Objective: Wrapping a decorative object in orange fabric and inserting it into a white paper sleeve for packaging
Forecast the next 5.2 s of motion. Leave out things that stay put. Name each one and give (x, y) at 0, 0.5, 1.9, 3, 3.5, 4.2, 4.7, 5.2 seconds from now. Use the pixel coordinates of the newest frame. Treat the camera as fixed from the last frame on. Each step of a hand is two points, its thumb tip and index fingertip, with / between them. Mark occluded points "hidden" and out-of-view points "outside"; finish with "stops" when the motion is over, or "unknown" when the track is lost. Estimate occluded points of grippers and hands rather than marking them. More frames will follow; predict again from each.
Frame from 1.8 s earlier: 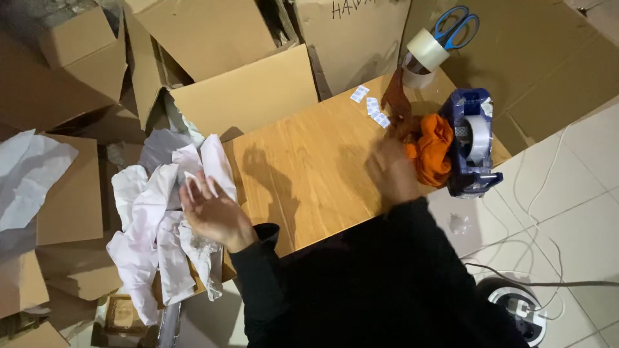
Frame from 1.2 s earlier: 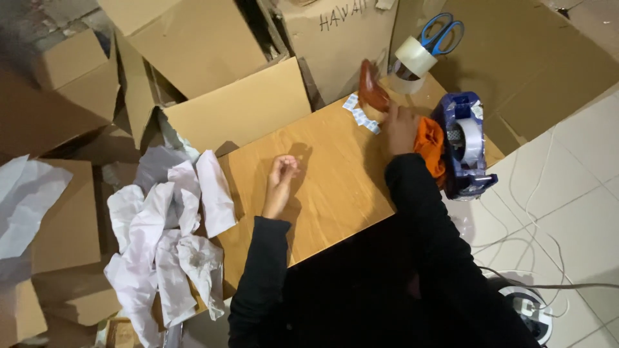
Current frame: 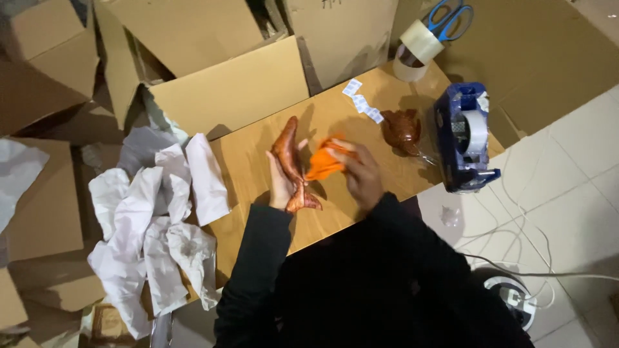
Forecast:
brown wooden whale figurine: (289, 160) (295, 173) (299, 161) (312, 157) (306, 156) (318, 154) stops
orange cloth: (328, 159) (291, 138) (319, 137) (314, 121) (307, 129) (320, 122) (334, 114) (323, 119)
left hand: (264, 154)/(302, 140) (262, 162)/(300, 153) (283, 155)/(298, 135) (314, 165)/(310, 146) (314, 168)/(300, 149) (321, 172)/(309, 152) stops
right hand: (343, 165)/(328, 151) (292, 146)/(292, 144) (315, 113)/(313, 127) (330, 111)/(330, 110) (316, 119)/(310, 113) (316, 116)/(318, 104) (340, 100)/(322, 101) (329, 112)/(331, 110)

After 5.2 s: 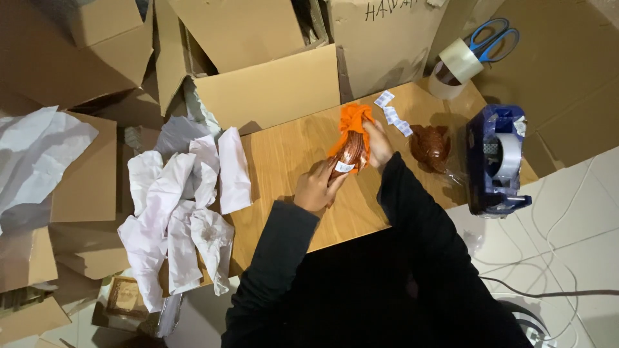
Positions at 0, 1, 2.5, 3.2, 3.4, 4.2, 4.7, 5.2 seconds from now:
brown wooden whale figurine: (348, 156) (333, 148) (303, 162) (299, 162) (308, 159) (327, 163) (317, 167) (303, 163)
orange cloth: (354, 127) (348, 146) (315, 152) (319, 162) (322, 158) (335, 153) (324, 155) (315, 162)
left hand: (346, 178)/(337, 158) (330, 160)/(339, 168) (290, 142)/(313, 140) (284, 147)/(297, 143) (297, 150)/(297, 141) (311, 151)/(312, 148) (301, 145)/(306, 134) (287, 145)/(291, 138)
right hand: (360, 120)/(362, 118) (343, 131)/(328, 130) (308, 174)/(303, 154) (321, 163)/(317, 146) (330, 152)/(328, 138) (335, 144)/(336, 127) (324, 152)/(323, 139) (311, 169)/(310, 147)

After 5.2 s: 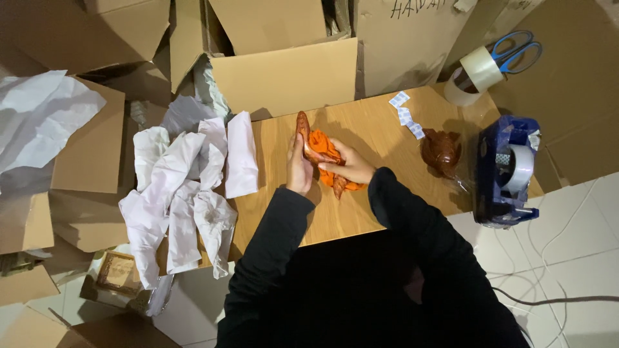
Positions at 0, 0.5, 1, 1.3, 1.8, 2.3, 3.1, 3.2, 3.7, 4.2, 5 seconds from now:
brown wooden whale figurine: (313, 154) (306, 154) (309, 160) (322, 165) (322, 159) (314, 157) (300, 153) (300, 152) (305, 145) (300, 149) (298, 149)
orange cloth: (326, 155) (330, 159) (350, 143) (312, 149) (320, 155) (320, 159) (334, 170) (336, 169) (337, 169) (338, 172) (324, 154)
left hand: (300, 134)/(304, 128) (287, 137)/(298, 130) (286, 137)/(296, 141) (301, 137)/(308, 141) (302, 138)/(313, 135) (294, 137)/(297, 133) (280, 132)/(290, 130) (280, 133)/(293, 130) (289, 133)/(292, 128) (281, 137)/(285, 134) (279, 135)/(285, 139)
right hand: (321, 161)/(322, 139) (315, 168)/(320, 154) (354, 123)/(354, 116) (333, 147)/(322, 143) (320, 164)/(323, 152) (322, 166)/(325, 140) (326, 160)/(322, 150) (323, 158)/(319, 150) (333, 142)/(332, 133) (326, 148)/(327, 138) (331, 156)/(327, 137)

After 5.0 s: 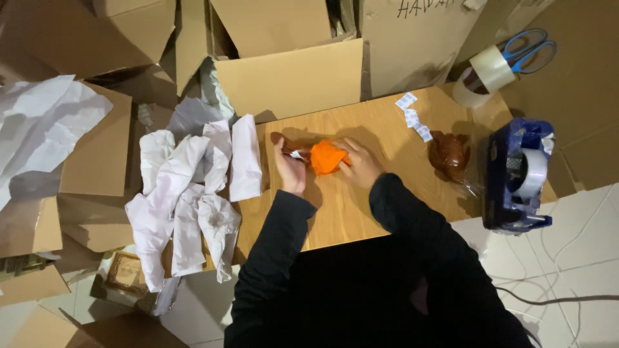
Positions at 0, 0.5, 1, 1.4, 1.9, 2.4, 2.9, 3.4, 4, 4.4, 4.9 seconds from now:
brown wooden whale figurine: (302, 152) (303, 152) (305, 151) (309, 151) (304, 156) (322, 168) (326, 175) (330, 176) (339, 161) (343, 158) (346, 159)
orange cloth: (328, 157) (335, 170) (332, 163) (335, 164) (368, 158) (314, 176) (343, 149) (349, 148) (371, 139) (368, 131) (364, 130)
left hand: (283, 137)/(289, 141) (282, 138)/(291, 142) (285, 139)/(291, 138) (289, 142)/(297, 141) (284, 141)/(295, 141) (307, 147)/(319, 147) (324, 142)/(336, 151) (329, 144)/(336, 136) (353, 167)/(343, 143) (350, 163)/(340, 137) (346, 158)/(343, 140)
right hand: (335, 159)/(331, 140) (336, 176)/(344, 163) (343, 153)/(343, 147) (333, 157)/(333, 158) (372, 144)/(395, 132) (321, 184)/(313, 181) (351, 138)/(349, 134) (338, 143)/(345, 132) (363, 120)/(373, 119) (372, 117)/(374, 114) (354, 124)/(363, 117)

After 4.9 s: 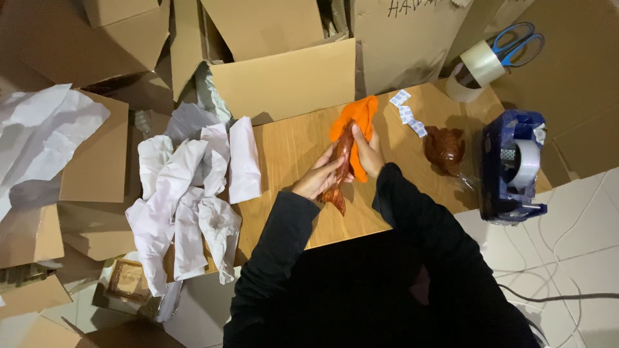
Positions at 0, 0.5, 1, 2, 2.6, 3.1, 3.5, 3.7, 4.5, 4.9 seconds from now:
brown wooden whale figurine: (341, 159) (346, 147) (337, 150) (304, 126) (301, 128) (333, 136) (334, 135) (332, 135) (334, 147) (327, 127)
orange cloth: (358, 130) (363, 126) (349, 123) (327, 146) (336, 153) (351, 143) (351, 153) (348, 153) (346, 130) (317, 150)
left hand: (342, 158)/(338, 140) (343, 156)/(347, 144) (330, 149)/(338, 143) (306, 138)/(302, 126) (303, 139)/(301, 130) (338, 151)/(323, 128) (338, 154)/(327, 131) (332, 151)/(325, 133) (343, 158)/(328, 132) (331, 155)/(322, 139)
right hand: (347, 124)/(356, 117) (361, 118)/(365, 119) (350, 135)/(342, 126) (324, 156)/(319, 146) (336, 149)/(337, 148) (344, 138)/(344, 123) (344, 135)/(345, 146) (339, 132)/(338, 142) (344, 140)/(345, 125) (323, 171)/(312, 147)

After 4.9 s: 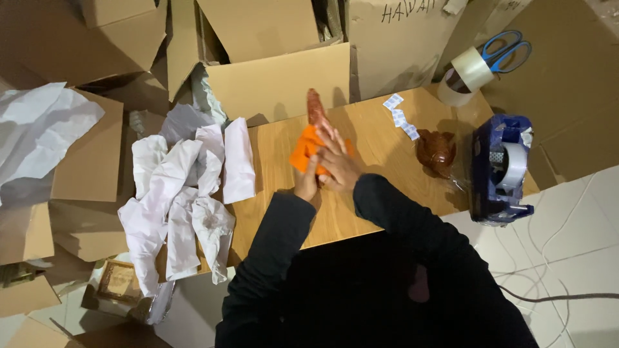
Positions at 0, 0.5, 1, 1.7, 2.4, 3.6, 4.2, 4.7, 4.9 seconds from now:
brown wooden whale figurine: (322, 129) (294, 128) (302, 128) (322, 124) (289, 138) (280, 143) (280, 142) (282, 144) (285, 142)
orange cloth: (312, 151) (308, 155) (318, 157) (322, 152) (321, 158) (323, 167) (325, 166) (326, 152) (321, 171)
left hand: (326, 156)/(317, 140) (298, 140)/(299, 137) (301, 137)/(304, 136) (319, 145)/(314, 127) (292, 133)/(282, 126) (289, 134)/(263, 132) (287, 133)/(267, 128) (281, 135)/(268, 129) (288, 136)/(275, 128)
right hand: (318, 171)/(307, 148) (311, 168)/(314, 164) (320, 151)/(331, 145) (320, 157)/(324, 137) (320, 159)/(321, 145) (314, 167)/(312, 162) (320, 159)/(317, 154) (339, 133)/(328, 130) (321, 153)/(310, 153)

